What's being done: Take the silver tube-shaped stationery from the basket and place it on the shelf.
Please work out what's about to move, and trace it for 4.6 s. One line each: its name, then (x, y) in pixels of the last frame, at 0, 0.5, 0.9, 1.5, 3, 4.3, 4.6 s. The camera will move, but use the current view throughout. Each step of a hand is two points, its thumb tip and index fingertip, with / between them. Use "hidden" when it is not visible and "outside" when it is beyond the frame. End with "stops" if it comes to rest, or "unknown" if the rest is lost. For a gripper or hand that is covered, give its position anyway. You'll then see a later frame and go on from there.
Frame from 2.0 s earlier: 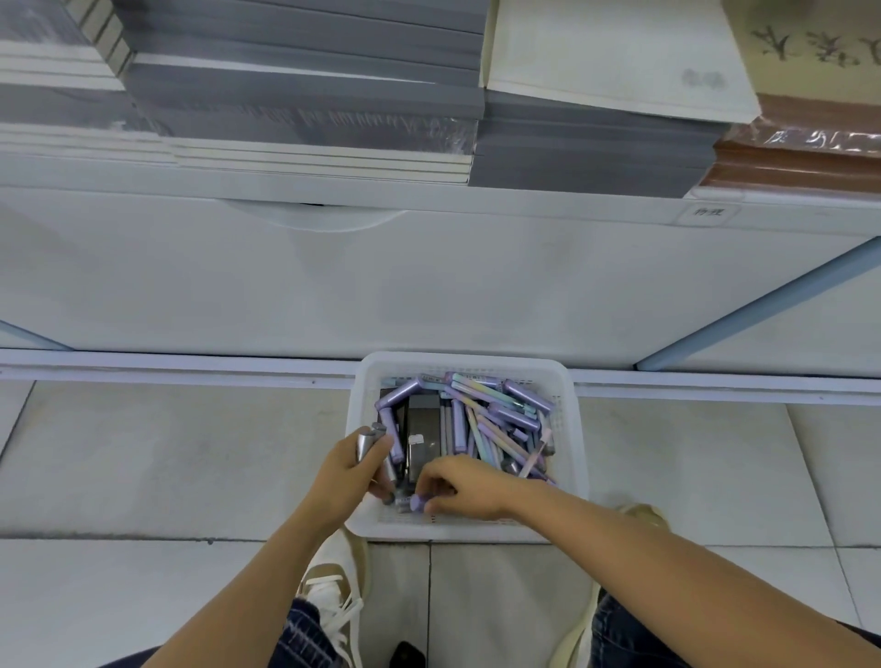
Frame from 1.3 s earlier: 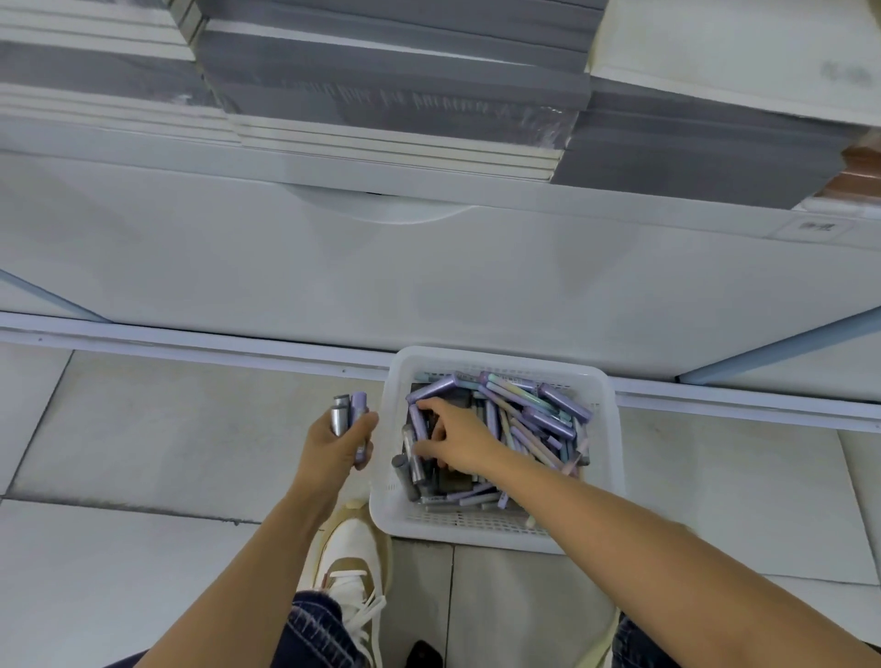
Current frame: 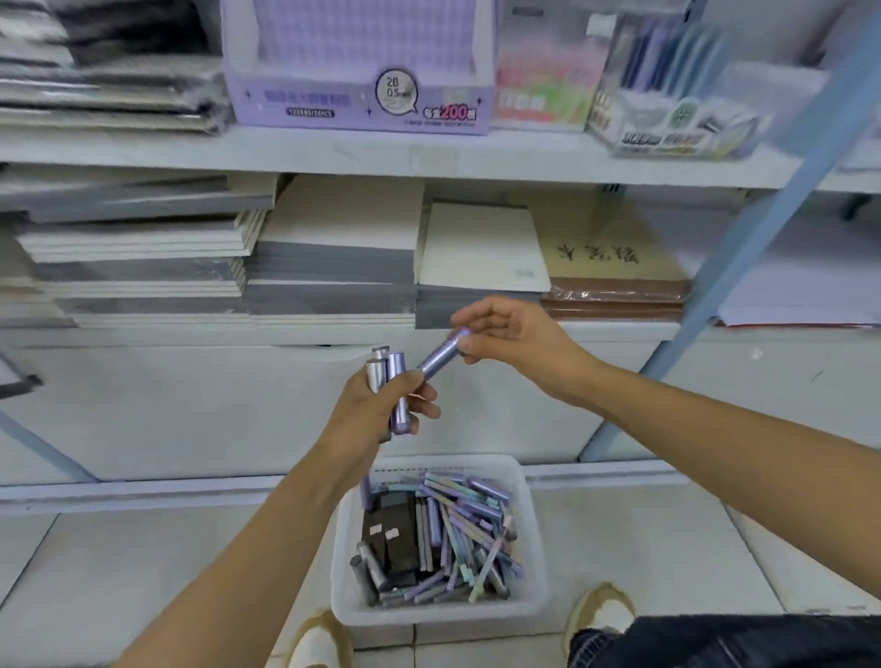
purple tube case: (442, 355) (683, 31) (677, 23) (660, 59) hidden hidden hidden
purple tube case: (398, 393) (549, 156) (569, 88) (590, 87) (697, 16) (699, 43) (699, 43)
silver tube case: (383, 375) (525, 127) (550, 54) (574, 70) outside (631, 60) (663, 1)
silver tube case: (376, 388) (513, 152) (536, 74) (552, 87) (584, 4) (594, 82) (567, 31)
left hand: (416, 371)/(419, 369) (586, 95)/(581, 115) (603, 14)/(596, 50) (619, 49)/(632, 48) outside (658, 80)/(641, 88) (661, 39)/(656, 9)
right hand: (461, 348)/(454, 326) outside outside (658, 55)/(660, 37) outside outside outside

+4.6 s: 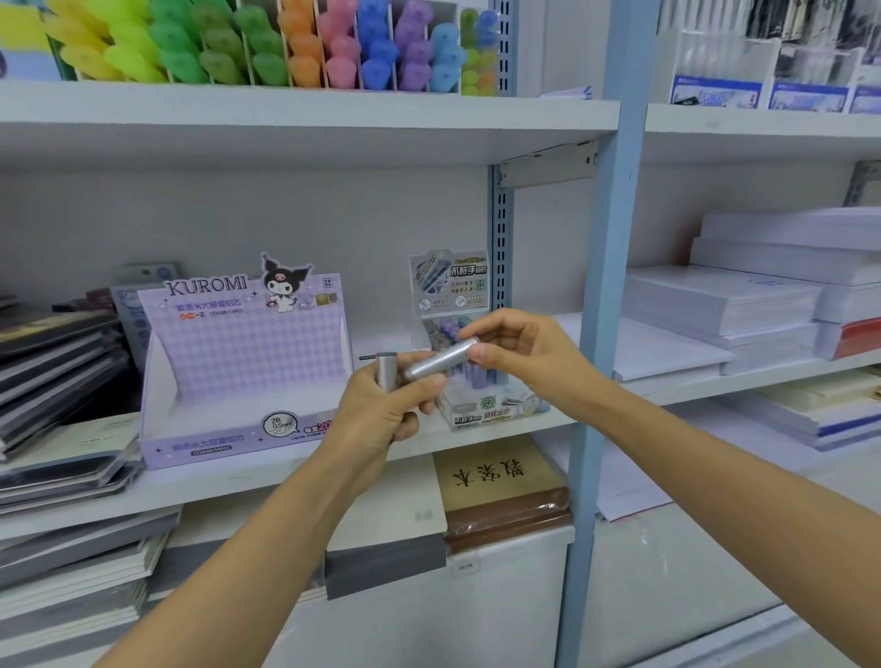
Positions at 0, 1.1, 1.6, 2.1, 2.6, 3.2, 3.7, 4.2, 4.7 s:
silver tube case: (440, 361) (516, 326) (457, 340) (448, 359) (449, 364) hidden hidden hidden hidden
silver tube case: (387, 383) (430, 390) (415, 395) (403, 400) (394, 396) (418, 384) (422, 356) (437, 369) (457, 370)
left hand: (445, 381)/(440, 361) (442, 380)/(465, 386) (435, 376)/(451, 384) (417, 378)/(427, 378) (404, 381)/(418, 376) (432, 392)/(440, 374) (418, 364)/(418, 339) (446, 377)/(428, 363) (435, 454)/(452, 397)
right hand: (469, 354)/(461, 336) (525, 299)/(526, 296) (456, 319)/(464, 309) (430, 347)/(443, 326) (448, 345)/(441, 336) (428, 364)/(412, 344) (447, 371)/(438, 377) (433, 346)/(429, 329) (458, 349)/(450, 337)

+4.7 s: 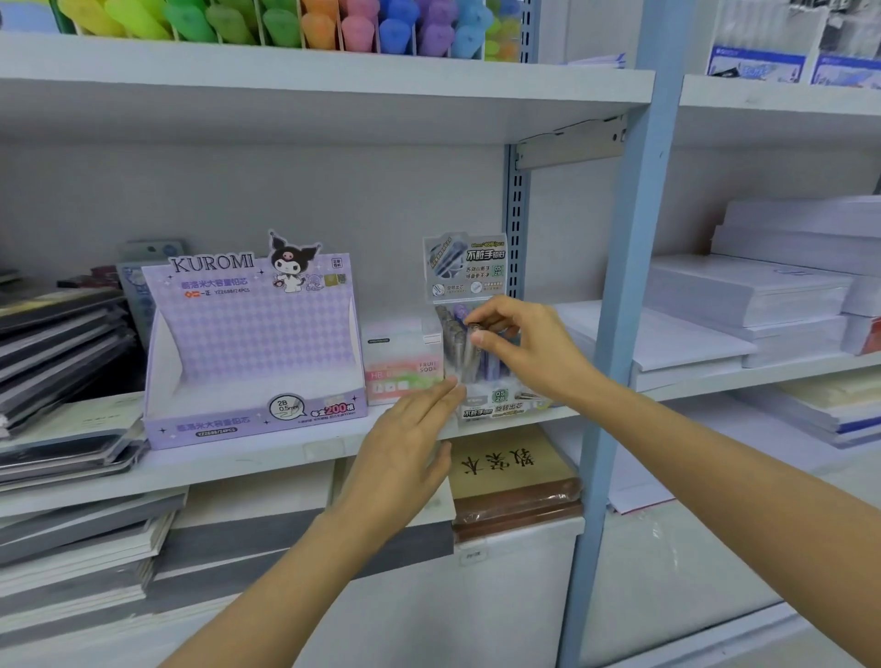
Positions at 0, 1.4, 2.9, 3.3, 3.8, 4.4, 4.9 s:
left hand: (447, 441)/(465, 383) outside outside outside outside outside outside
right hand: (472, 333)/(464, 321) outside outside outside outside outside (339, 665)/(326, 660)

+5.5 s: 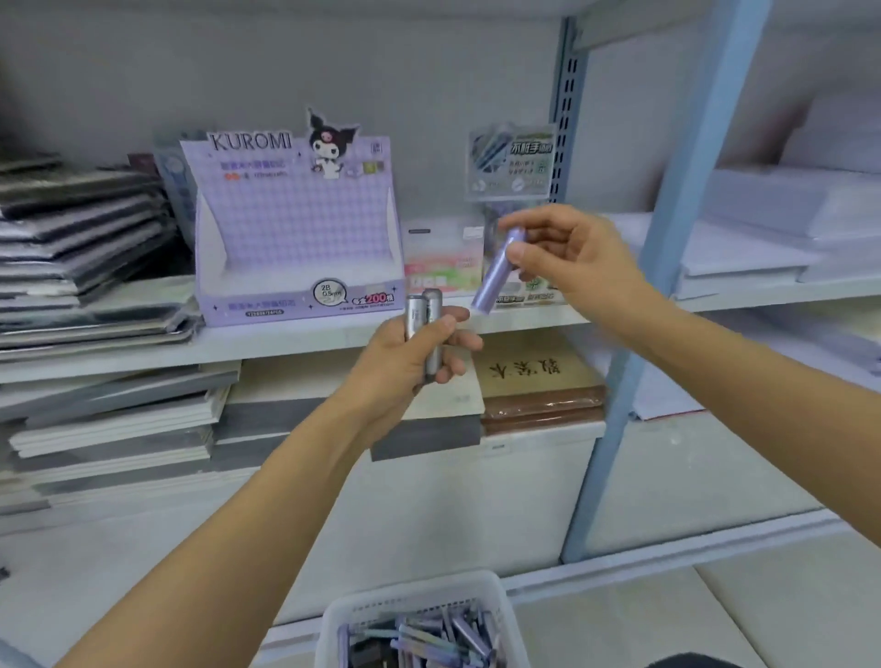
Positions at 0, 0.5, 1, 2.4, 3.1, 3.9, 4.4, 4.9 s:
silver tube case: (432, 331) (478, 275) (487, 273) (506, 228) (509, 256) hidden hidden hidden
silver tube case: (416, 332) (458, 281) (468, 276) (437, 279) (460, 274) (511, 241) (585, 237) (591, 278)
purple tube case: (497, 271) (539, 238) (535, 254) (529, 260) stops
left hand: (451, 316)/(467, 318) (495, 263)/(508, 261) (504, 259)/(505, 263) (445, 246)/(472, 250) (472, 266)/(474, 265) (514, 247)/(517, 236) (556, 274)/(555, 248) (531, 319)/(540, 284)
right hand: (508, 253)/(499, 230) (545, 225)/(537, 203) (533, 252)/(534, 233) (515, 214)/(506, 190) (507, 252)/(513, 241) (543, 264)/(543, 254) (592, 194)/(580, 191) (596, 240)/(592, 249)

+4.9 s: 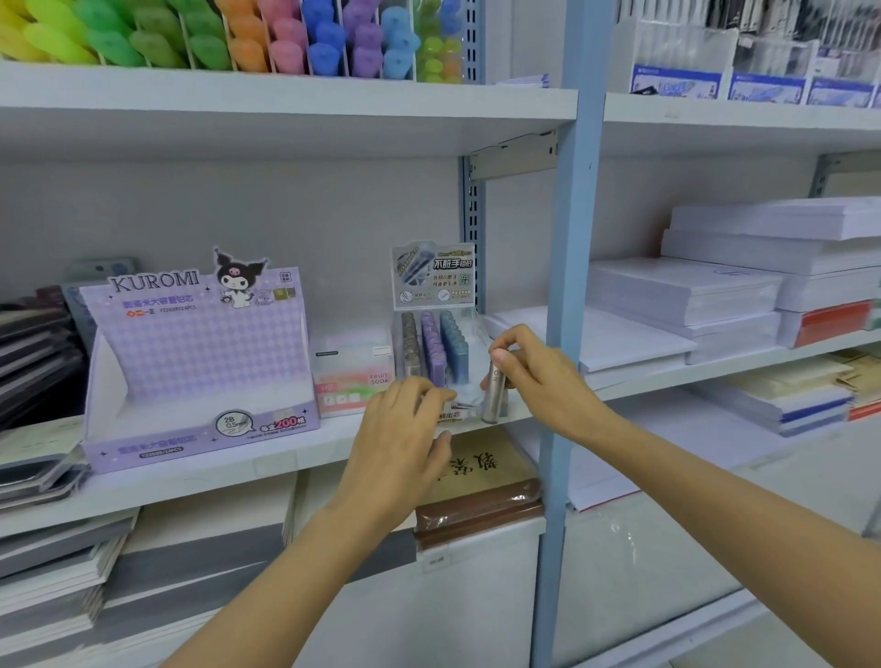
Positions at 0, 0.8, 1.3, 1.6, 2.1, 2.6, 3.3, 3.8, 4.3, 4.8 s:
silver tube case: (496, 384) (469, 326) (467, 331) hidden hidden hidden hidden hidden hidden hidden
left hand: (442, 431)/(449, 395) (448, 382)/(449, 345) (447, 382)/(449, 351) (450, 386)/(446, 335) outside outside outside outside outside outside
right hand: (495, 350)/(494, 357) (469, 303)/(465, 299) (468, 313)/(463, 314) (483, 324)/(477, 312) (385, 646)/(378, 650) outside outside outside outside outside

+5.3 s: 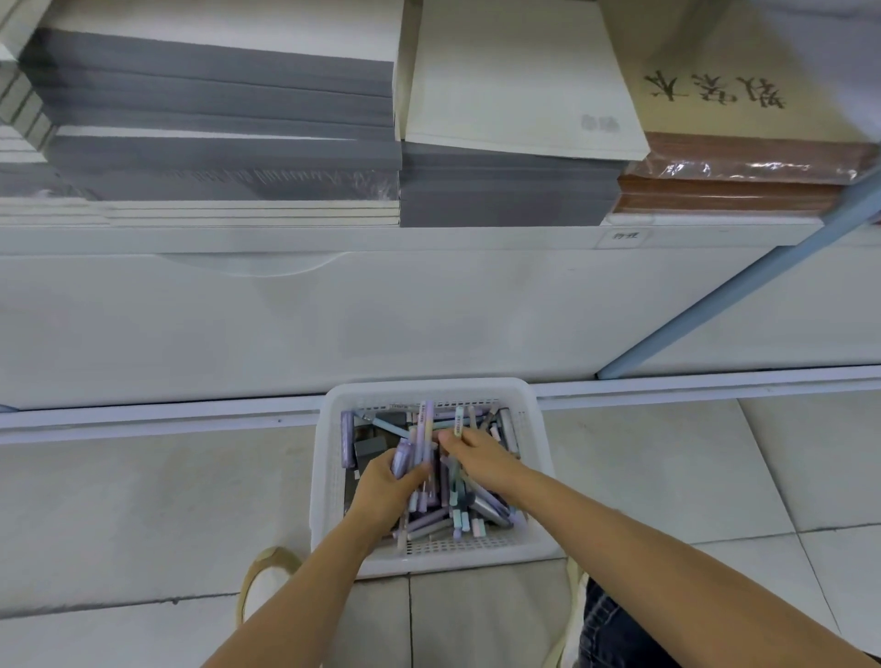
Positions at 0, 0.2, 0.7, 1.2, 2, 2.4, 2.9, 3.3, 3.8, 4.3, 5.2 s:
purple tube case: (399, 461) (392, 464) (384, 459) (381, 367) hidden hidden hidden hidden hidden hidden hidden
purple tube case: (406, 456) (399, 459) (394, 452) (398, 359) hidden hidden hidden hidden hidden hidden outside
silver tube case: hidden hidden (469, 472) (452, 376) hidden hidden outside outside hidden hidden hidden
left hand: (427, 463)/(425, 474) (417, 466)/(405, 481) (404, 454)/(396, 481) (420, 357)/(431, 355) unknown
right hand: (438, 431)/(431, 454) (445, 451)/(454, 440) (463, 478)/(465, 465) (468, 384)/(465, 364) unknown

